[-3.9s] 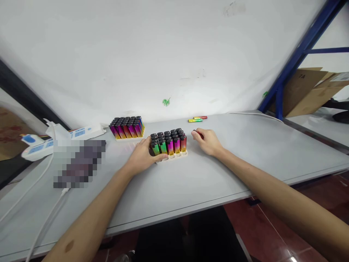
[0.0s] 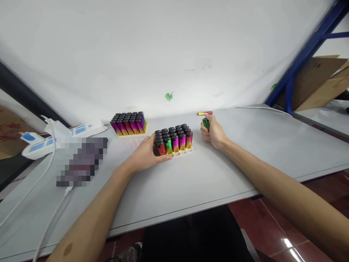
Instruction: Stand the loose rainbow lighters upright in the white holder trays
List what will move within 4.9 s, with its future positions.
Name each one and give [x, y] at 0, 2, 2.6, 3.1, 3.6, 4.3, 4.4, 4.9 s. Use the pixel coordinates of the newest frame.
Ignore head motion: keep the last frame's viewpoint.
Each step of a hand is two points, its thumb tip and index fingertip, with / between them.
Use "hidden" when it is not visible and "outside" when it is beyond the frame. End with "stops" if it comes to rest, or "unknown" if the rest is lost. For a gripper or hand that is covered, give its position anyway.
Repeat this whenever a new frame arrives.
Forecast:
green and gold lighter: [206, 124] [167, 149] stops
red and gold lighter: [204, 114] [204, 114] [204, 114] [204, 120] [205, 123] [209, 123] [208, 125] [207, 118]
right hand: [205, 113]/[209, 129] [173, 152]/[173, 152] [209, 117]/[210, 109] [206, 121]/[206, 121] [204, 113]/[203, 126] [206, 113]/[211, 129] [205, 115]/[211, 130] [208, 109]/[202, 119]

